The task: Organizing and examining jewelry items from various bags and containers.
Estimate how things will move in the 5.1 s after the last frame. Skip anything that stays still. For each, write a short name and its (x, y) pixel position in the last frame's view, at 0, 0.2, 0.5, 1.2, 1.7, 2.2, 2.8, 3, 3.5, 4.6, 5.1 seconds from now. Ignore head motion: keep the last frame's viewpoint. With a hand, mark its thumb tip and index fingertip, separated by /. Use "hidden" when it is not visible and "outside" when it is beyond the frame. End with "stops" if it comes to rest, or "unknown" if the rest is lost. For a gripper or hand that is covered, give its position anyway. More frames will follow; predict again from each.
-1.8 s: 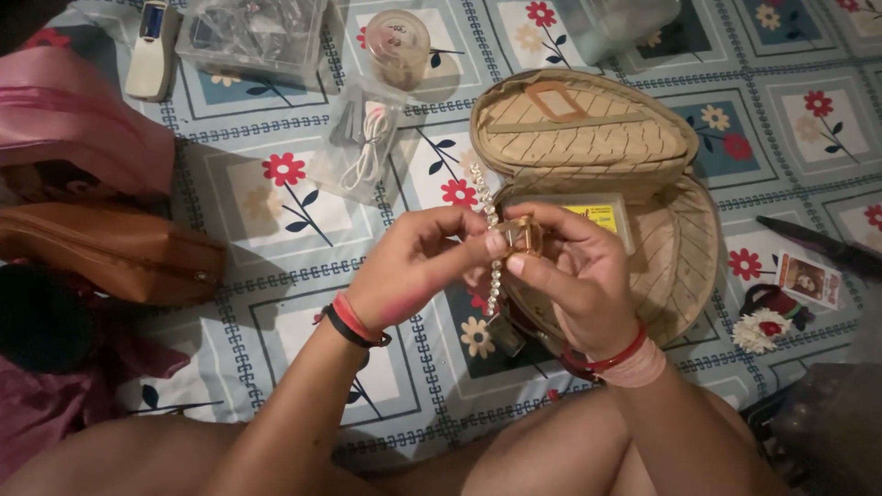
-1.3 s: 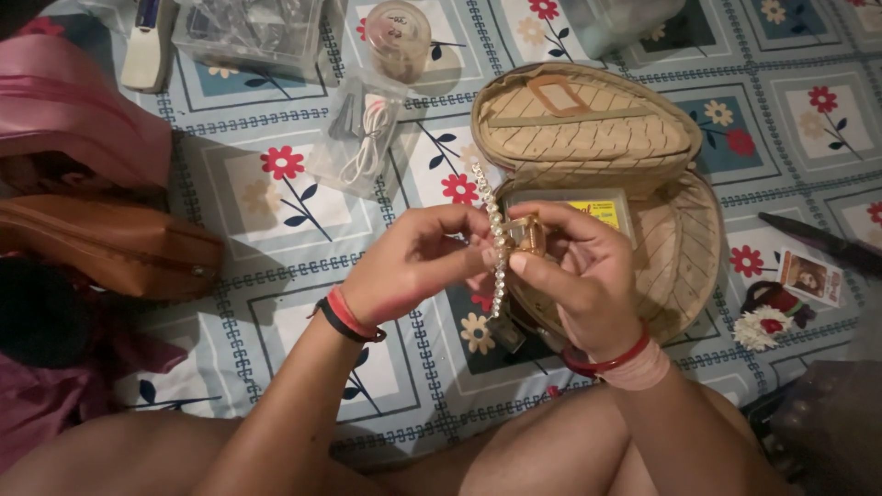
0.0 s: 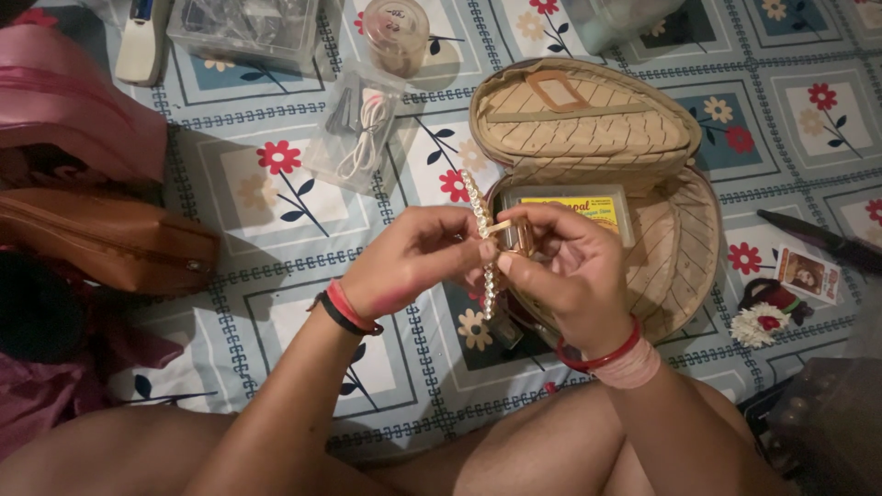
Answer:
rhinestone gold hair claw clip: (499, 240) (492, 248) (441, 250) (296, 199) (436, 267) (470, 298) (515, 338) (515, 338) hidden (338, 230) (346, 274)
pink wash bag: (72, 110) (72, 110) (72, 110) (139, 123) (309, 130) (398, 204) (418, 210) (419, 214) (415, 218) (430, 228) (430, 233)
left hand: (488, 249)/(492, 261) (475, 225)/(476, 262) (410, 222)/(396, 250) (80, 175)/(62, 143) (306, 211)/(308, 201) (286, 206)/(271, 182) (298, 210)/(315, 217) (319, 246)/(334, 247) (300, 223)/(295, 231) (345, 265)/(333, 217) (351, 256)/(350, 232)
right hand: (511, 261)/(507, 215) (497, 270)/(492, 226) (467, 252)/(453, 224) (316, 125)/(293, 166) (430, 181)/(402, 203) (503, 264)/(492, 249) (527, 260)/(529, 227) (494, 278)/(514, 231) (478, 280)/(507, 239) (348, 216)/(358, 167) (371, 271)/(353, 247)

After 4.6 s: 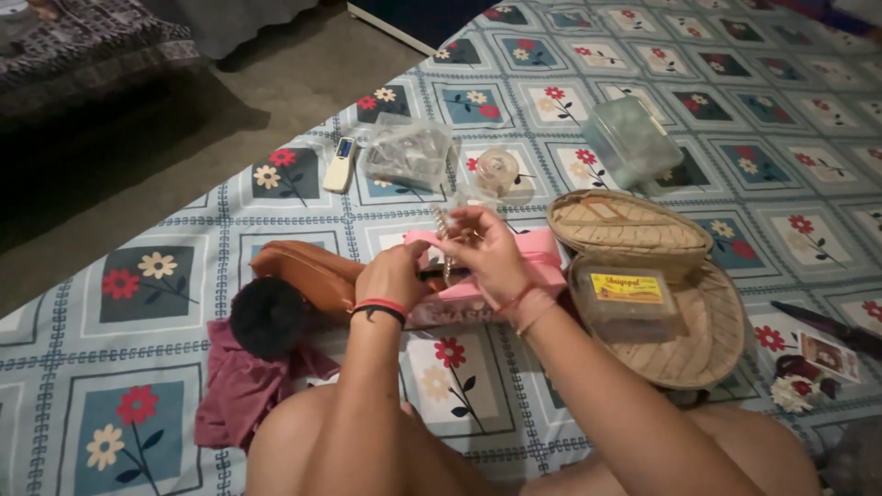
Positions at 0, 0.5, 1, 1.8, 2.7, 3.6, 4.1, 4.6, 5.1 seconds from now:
rhinestone gold hair claw clip: (449, 241) (446, 276) hidden hidden hidden hidden hidden hidden hidden
pink wash bag: (482, 276) (485, 276) (460, 276) (460, 275) (463, 273) (460, 279) (405, 278) stops
black hair bun with red flowers: (269, 317) (269, 317) (269, 317) (269, 317) (269, 317) (269, 317) (276, 312) (296, 313) (555, 250)
left hand: (435, 284)/(428, 254) (439, 279)/(436, 266) (480, 271)/(453, 263) (501, 269)/(489, 267) (491, 275)/(489, 277) (383, 264)/(387, 261) (270, 309)/(214, 288) (286, 309)/(255, 289) (543, 305)/(560, 259)
right hand: (447, 243)/(453, 216) (455, 284)/(443, 268) (499, 265)/(500, 242) (513, 281)/(506, 270) (515, 283)/(507, 273) (510, 270)/(513, 268) (366, 309)/(359, 294) (343, 304)/(338, 305) (591, 241)/(570, 232)

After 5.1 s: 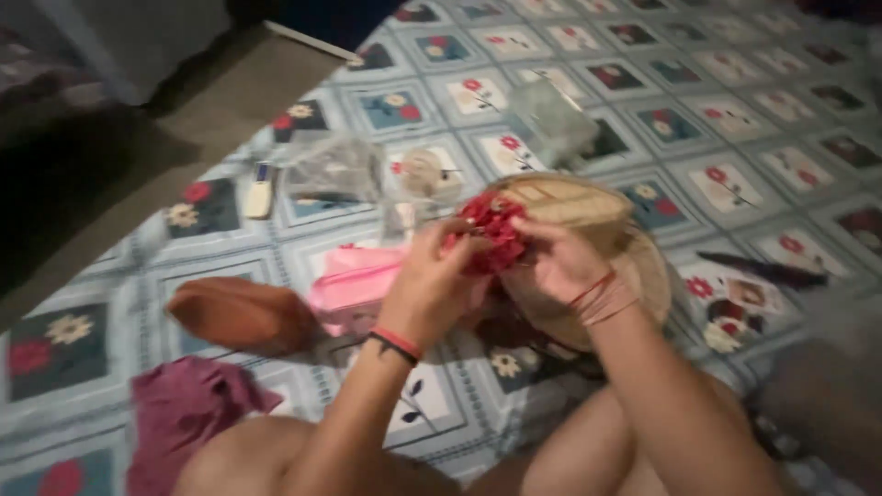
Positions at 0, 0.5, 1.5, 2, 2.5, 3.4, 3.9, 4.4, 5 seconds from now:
black hair bun with red flowers: (489, 234) (640, 260) (615, 256) stops
white bindi card packet: (751, 295) (751, 295) (751, 295) (751, 295) (751, 295) (751, 295) (751, 295) (751, 295) (769, 271)
dark hair ties: (730, 314) (730, 314) (730, 314) (730, 314) (730, 314) (734, 292) (730, 280) (601, 319) (601, 319)
left hand: (477, 292)/(483, 245) (615, 288)/(609, 246) (563, 298)/(557, 289) (543, 371)/(519, 358) (593, 322)/(564, 315) (724, 292)/(719, 279) (693, 276)/(689, 271) (575, 282)/(580, 273) (688, 279)/(704, 271)
right hand: (521, 221)/(503, 214) (648, 260)/(670, 241) (616, 275)/(633, 244) (567, 338)/(556, 331) (584, 313)/(575, 309) (696, 300)/(755, 279) (709, 283)/(711, 282) (601, 294)/(595, 278) (707, 285)/(737, 250)

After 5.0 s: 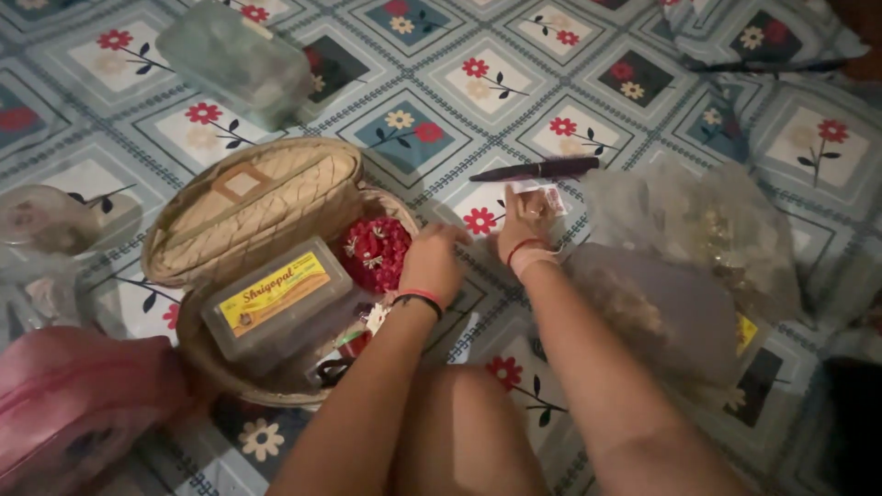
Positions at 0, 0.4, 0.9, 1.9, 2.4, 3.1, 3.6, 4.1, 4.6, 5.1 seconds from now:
plastic box with yellow label: (276, 298) (276, 298) (276, 314) (284, 307) (296, 310) (286, 302) (287, 303) (287, 303) (287, 302) (305, 288)
white bindi card packet: (540, 201) (541, 207) (375, 268) (347, 340) (334, 360) stops
left hand: (452, 258)/(465, 242) (445, 257)/(459, 251) (358, 328)/(311, 271) (337, 347)/(312, 298) (325, 345)/(324, 308) (296, 353)/(291, 309) (294, 354)/(290, 310) (293, 355)/(290, 311) (295, 354)/(292, 311) (289, 287)/(250, 243)
right hand: (494, 234)/(509, 186) (512, 229)/(511, 208) (384, 255)/(375, 242) (351, 319)/(364, 285) (350, 310)/(358, 282) (335, 315)/(343, 288) (339, 323)/(345, 287) (337, 325)/(344, 291) (337, 326)/(345, 293) (347, 260)/(366, 219)

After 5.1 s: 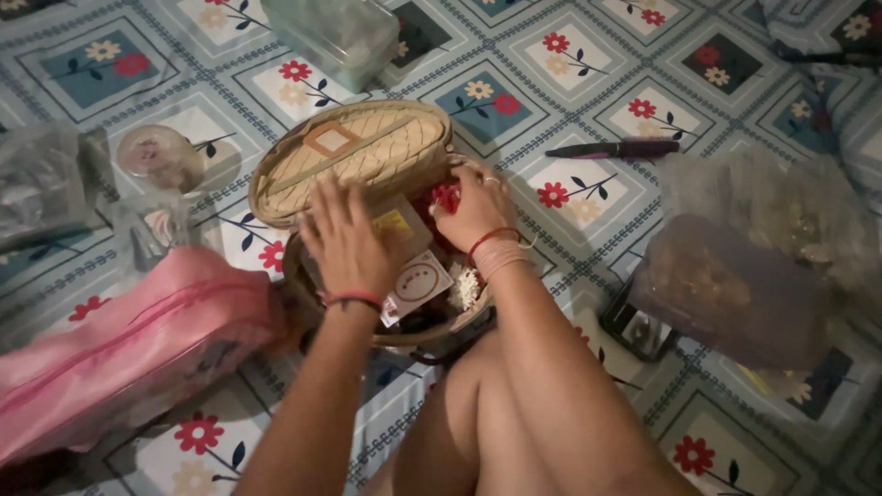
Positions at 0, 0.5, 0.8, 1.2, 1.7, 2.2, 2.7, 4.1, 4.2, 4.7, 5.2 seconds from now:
black hair bun with red flowers: (449, 198) (441, 205) (462, 205) (463, 229) stops
plastic box with yellow label: (386, 234) (378, 233) (381, 248) (377, 258) (376, 260) (376, 258) (374, 260) (364, 260) stops
white bindi card packet: (415, 287) (415, 287) (415, 287) (415, 287) (415, 287) (415, 287) (415, 287) (429, 276) (419, 290) (403, 308) (376, 323)
left hand: (382, 227)/(353, 181) (356, 230)/(354, 188) (370, 296)/(353, 240) (370, 299)/(345, 249) (375, 303)/(338, 247) (374, 304)/(338, 248) (374, 303)/(339, 248) (377, 306)/(381, 302) (368, 303)/(377, 297) (334, 299)/(342, 290) (308, 314)/(307, 310)
right hand: (435, 208)/(456, 171) (426, 221)/(433, 196) (424, 260)/(421, 221) (420, 272)/(420, 231) (409, 262)/(418, 227) (416, 273)/(418, 219) (414, 274)/(414, 224) (440, 263)/(439, 241) (429, 281)/(421, 257) (418, 296)/(409, 280) (367, 296)/(363, 285)

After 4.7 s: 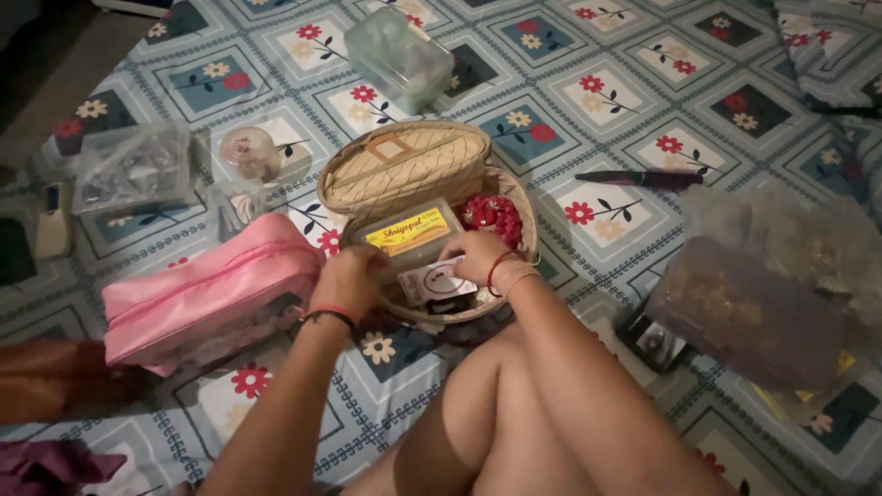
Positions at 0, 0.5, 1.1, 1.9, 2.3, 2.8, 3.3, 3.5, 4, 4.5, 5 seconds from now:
pink wash bag: (214, 295) (214, 295) (214, 295) (214, 295) (214, 295) (214, 295) (214, 295) (214, 295) (231, 303) (269, 319) (291, 316)
white bindi card packet: (436, 281) (414, 280) (418, 280) (416, 281) (439, 270) stops
orange pom-pom hair accessory: hidden hidden hidden hidden (358, 295) (402, 277) (416, 286) (402, 287) (424, 279) stops
left hand: (378, 267)/(385, 261) (353, 283)/(352, 281) (341, 296)/(354, 286) (352, 300)/(346, 301) (394, 265)/(395, 262) (421, 229)/(415, 228) (391, 251)/(401, 232) (374, 260)/(366, 258) (203, 279)/(202, 284) (222, 268)/(227, 272) (233, 280)/(236, 265)
right hand: (449, 275)/(442, 261) (407, 262)/(404, 253) (411, 266)/(408, 258) (408, 268)/(409, 258) (407, 244)/(395, 254) (446, 239)/(445, 228) (419, 257)/(413, 245) (397, 254)/(381, 243) (267, 287)/(298, 283) (250, 238)/(276, 205) (244, 249)/(296, 218)

